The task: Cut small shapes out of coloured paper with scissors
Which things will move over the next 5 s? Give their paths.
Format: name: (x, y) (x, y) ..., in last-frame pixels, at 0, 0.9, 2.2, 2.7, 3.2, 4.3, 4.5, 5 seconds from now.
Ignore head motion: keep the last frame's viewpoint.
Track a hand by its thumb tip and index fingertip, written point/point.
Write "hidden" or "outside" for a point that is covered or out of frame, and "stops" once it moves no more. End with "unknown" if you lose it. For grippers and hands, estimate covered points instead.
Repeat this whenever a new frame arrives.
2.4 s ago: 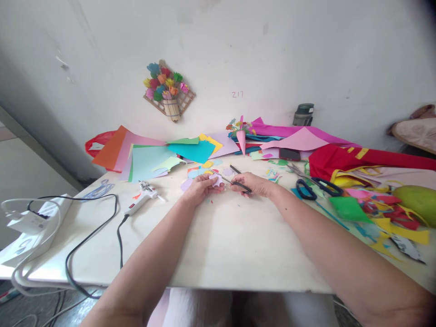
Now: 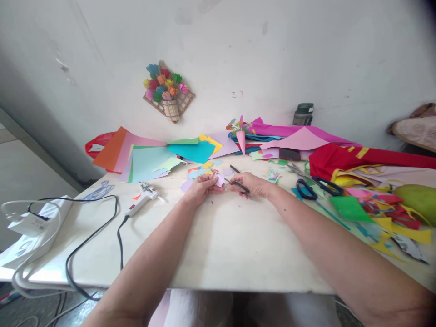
black-handled scissors: (234, 183) (235, 171) (235, 173) (234, 174) (235, 171) (233, 180) stops
small lilac paper piece: (219, 180) (225, 182) (224, 177) (226, 176) (227, 177) (214, 171) stops
left hand: (219, 179)/(218, 181) (226, 186)/(222, 186) (216, 175)/(218, 179) (222, 179)/(219, 180) (225, 181)/(222, 183) (217, 173)/(213, 176) stops
right hand: (226, 190)/(232, 189) (231, 181)/(230, 172) (230, 178)/(231, 170) (229, 179)/(230, 172) (229, 178)/(230, 170) (227, 183)/(234, 187) (226, 185)/(234, 189) (226, 186)/(233, 190)

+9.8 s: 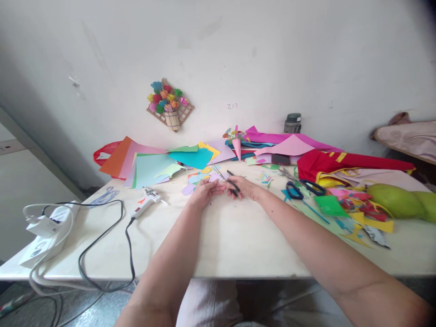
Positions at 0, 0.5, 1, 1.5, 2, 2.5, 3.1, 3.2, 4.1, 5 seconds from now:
small lilac paper piece: (215, 178) (214, 178) (214, 178) (213, 178) (216, 181) (217, 183) (217, 183) (218, 183) (222, 187) (221, 180)
left hand: (219, 181)/(219, 182) (219, 182)/(220, 182) (219, 182)/(218, 182) (218, 180)/(216, 180) (219, 182)/(216, 185) (220, 183)/(217, 186) (220, 184)/(216, 186) (219, 183)/(217, 185) (225, 191)/(221, 191) (222, 183)/(217, 184)
right hand: (220, 184)/(226, 189) (220, 183)/(225, 188) (220, 184)/(225, 187) (225, 181)/(231, 185) (228, 185)/(233, 188) (228, 189)/(233, 191) (227, 189)/(233, 190) (227, 190)/(233, 191) (226, 185)/(226, 176) (225, 183)/(230, 181)

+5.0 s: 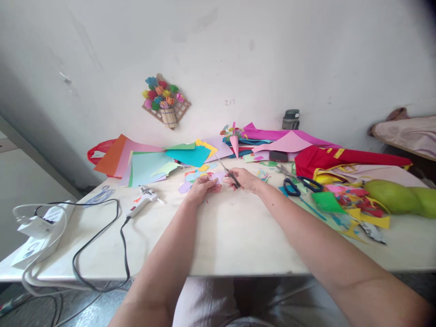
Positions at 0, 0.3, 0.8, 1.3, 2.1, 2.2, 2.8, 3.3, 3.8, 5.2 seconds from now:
small lilac paper piece: (218, 178) (216, 177) (215, 178) (215, 178) (221, 176) (221, 177) (210, 171) stops
left hand: (218, 180)/(213, 181) (216, 179)/(214, 181) (216, 178)/(214, 181) (216, 178)/(214, 181) (218, 179)/(220, 181) (216, 176)/(218, 180) (210, 173)/(209, 176) (210, 173)/(210, 175) (210, 174)/(210, 176) (209, 175)/(206, 175)
right hand: (222, 181)/(226, 178) (224, 181)/(231, 184) (222, 184)/(229, 186) (222, 186)/(229, 185) (224, 178)/(226, 171) (224, 180)/(225, 172) (220, 180)/(227, 184) (220, 181)/(227, 186) (220, 183)/(228, 187) (221, 179)/(228, 183)

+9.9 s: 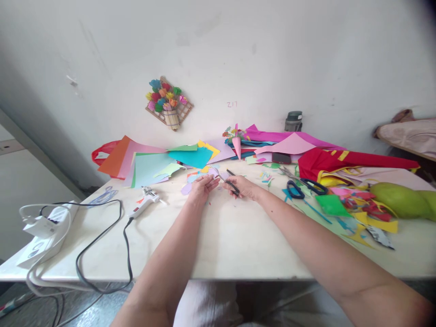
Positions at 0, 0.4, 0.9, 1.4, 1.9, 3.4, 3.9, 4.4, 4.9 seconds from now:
black-handled scissors: (226, 182) (226, 182) (226, 183) (226, 183) (227, 183) (226, 182) (226, 182) (225, 181) (234, 170)
small lilac paper piece: (214, 174) (214, 173) (213, 177) (214, 177) (215, 178) (218, 181) (218, 180) (219, 179) (221, 182)
left hand: (212, 176)/(211, 177) (213, 177)/(211, 178) (215, 177)/(213, 179) (215, 177)/(212, 179) (215, 176)/(214, 178) (216, 177)/(214, 181) (217, 178)/(216, 181) (217, 178)/(216, 181) (223, 184)/(217, 184)
right hand: (220, 184)/(227, 188) (220, 186)/(225, 188) (220, 185)/(228, 190) (220, 186)/(227, 189) (221, 188)/(227, 190) (222, 188)/(227, 190) (220, 189)/(226, 190) (218, 188)/(224, 188) (228, 179)/(230, 173)

